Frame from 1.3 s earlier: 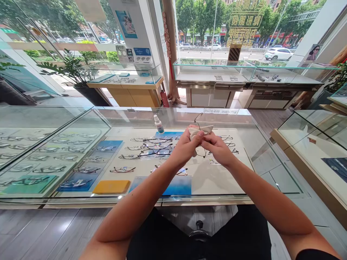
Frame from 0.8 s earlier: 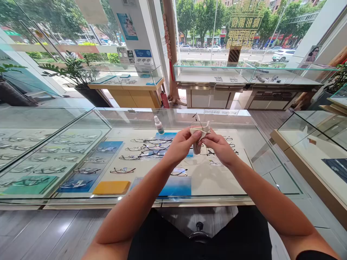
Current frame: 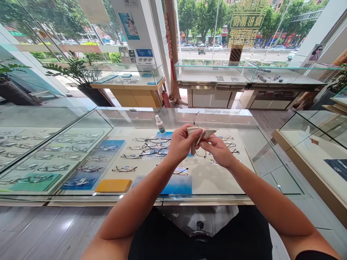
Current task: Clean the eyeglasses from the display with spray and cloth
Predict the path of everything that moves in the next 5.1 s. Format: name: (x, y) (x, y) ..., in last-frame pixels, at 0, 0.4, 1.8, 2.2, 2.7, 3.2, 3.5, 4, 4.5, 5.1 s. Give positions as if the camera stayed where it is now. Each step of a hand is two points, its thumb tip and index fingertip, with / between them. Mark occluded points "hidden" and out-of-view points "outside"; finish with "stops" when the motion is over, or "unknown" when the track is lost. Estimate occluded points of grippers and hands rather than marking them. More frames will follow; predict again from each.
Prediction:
thin metal-frame eyeglasses: (201, 136) (200, 134) (201, 134) (202, 132) (212, 128) (209, 129) (210, 129) (216, 125) (203, 133) (203, 135)
beige cleaning cloth: (198, 136) (198, 136) (198, 138) (199, 134) (207, 148) (204, 148) (205, 147) (198, 139) (196, 136) (196, 137)
left hand: (205, 129)/(197, 136) (198, 123)/(197, 134) (204, 129)/(197, 134) (194, 121)/(198, 125) (209, 135)/(213, 143) (215, 141)/(212, 140) (209, 134)/(212, 132) (198, 124)/(200, 127) (193, 120)/(199, 123) (202, 129)/(198, 128)
right hand: (198, 142)/(196, 148) (200, 139)/(200, 148) (199, 141)/(200, 150) (207, 134)/(204, 142) (214, 127)/(210, 134) (210, 129)/(205, 136) (208, 131)/(203, 134) (216, 126)/(214, 133) (207, 136)/(207, 145) (204, 139)/(204, 148)

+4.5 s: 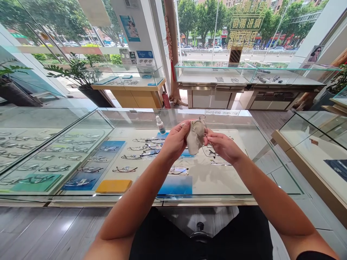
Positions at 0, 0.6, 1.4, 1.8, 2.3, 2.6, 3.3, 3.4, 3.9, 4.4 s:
thin metal-frame eyeglasses: (203, 134) (202, 135) (199, 135) (200, 133) (211, 126) (206, 133) (208, 133) (210, 130) (201, 37) (205, 65)
beige cleaning cloth: (195, 136) (196, 137) (197, 140) (192, 133) (169, 125) (186, 135) (183, 141) (180, 140) (122, 80) (151, 90)
left hand: (192, 120)/(198, 123) (201, 130)/(198, 129) (198, 124)/(197, 133) (187, 117)/(189, 121) (189, 123)/(177, 126) (205, 141)/(200, 118) (202, 137)/(194, 123) (200, 136)/(190, 125) (179, 70)/(104, 4) (198, 87)/(155, 48)
right hand: (207, 137)/(206, 145) (203, 140)/(204, 148) (200, 140)/(202, 150) (205, 137)/(204, 145) (216, 130)/(216, 138) (213, 137)/(215, 145) (227, 125)/(222, 125) (242, 119)/(237, 118) (266, 78)/(287, 30) (226, 92)/(255, 47)

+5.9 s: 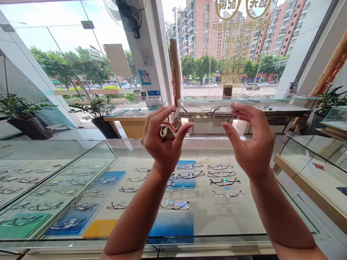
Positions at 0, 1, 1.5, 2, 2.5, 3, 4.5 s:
beige cleaning cloth: (167, 131) (170, 130) (168, 128) (171, 129) (173, 130) (173, 128) (174, 133)
left hand: (192, 124)/(173, 109) (193, 122)/(180, 110) (191, 120)/(179, 109) (194, 122)/(183, 112) (196, 122)/(184, 114) (195, 121)/(184, 111) (196, 124)/(171, 110)
right hand: (226, 125)/(233, 106) (229, 121)/(234, 105) (227, 123)/(229, 109) (227, 123)/(230, 110) (226, 123)/(232, 111) (228, 121)/(233, 108) (219, 126)/(224, 108)

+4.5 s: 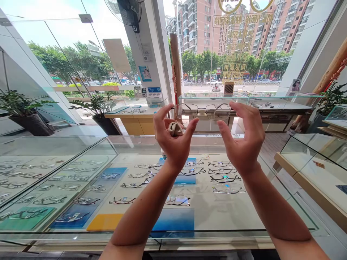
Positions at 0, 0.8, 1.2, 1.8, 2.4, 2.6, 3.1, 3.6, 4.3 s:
left hand: (198, 120)/(173, 106) (195, 119)/(170, 106) (198, 121)/(172, 107) (196, 122)/(170, 107) (199, 122)/(176, 108) (199, 121)/(176, 108) (199, 120)/(177, 107) (205, 121)/(180, 112) (197, 118)/(183, 111)
right hand: (221, 122)/(227, 104) (229, 119)/(232, 105) (236, 112)/(232, 110) (233, 113)/(231, 110) (234, 113)/(231, 110) (234, 113)/(231, 110) (231, 113)/(228, 111) stops

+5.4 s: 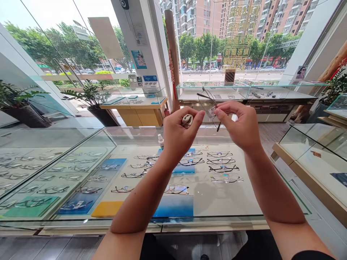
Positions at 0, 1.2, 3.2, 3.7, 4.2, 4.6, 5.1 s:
thin metal-frame eyeglasses: (209, 107) (198, 159) (188, 171) stops
beige cleaning cloth: (187, 121) (196, 148) (191, 158) (188, 118) (182, 117) stops
black-frame eyeglasses: (190, 162) hidden (194, 163) (209, 118) (203, 111) stops
left hand: (205, 112)/(200, 120) (191, 156)/(193, 156) (189, 161)/(190, 162) (209, 120)/(201, 124) (204, 113)/(198, 119) (204, 113)/(198, 119) (201, 115)/(195, 121)

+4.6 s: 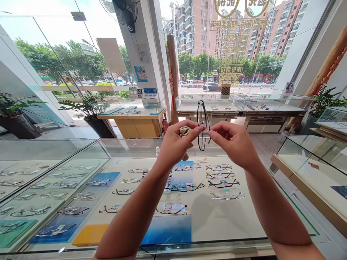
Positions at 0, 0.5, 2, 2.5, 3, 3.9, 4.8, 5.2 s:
beige cleaning cloth: (185, 132) (186, 132) (178, 127) (187, 136) (148, 168) (115, 188) stops
black-frame eyeglasses: (203, 126) (205, 124) (195, 117) (207, 125) (211, 136) (219, 142) (203, 161) (199, 166)
small white spray bottle: (158, 152) (158, 152) (158, 152) (158, 152) (158, 152) (161, 153) (185, 163) (189, 164)
left hand: (204, 127)/(199, 133) (201, 129)/(196, 134) (194, 118)/(189, 125) (208, 129)/(200, 133) (156, 146)/(156, 140) (167, 158)/(162, 153) (180, 150)/(188, 165) (187, 154)/(190, 162)
right hand: (208, 132)/(210, 138) (235, 117)/(234, 112) (216, 134)/(215, 127) (196, 139)/(197, 133) (204, 149)/(199, 144) (216, 151)/(212, 148) (202, 167)/(198, 167) (198, 173)/(193, 174)

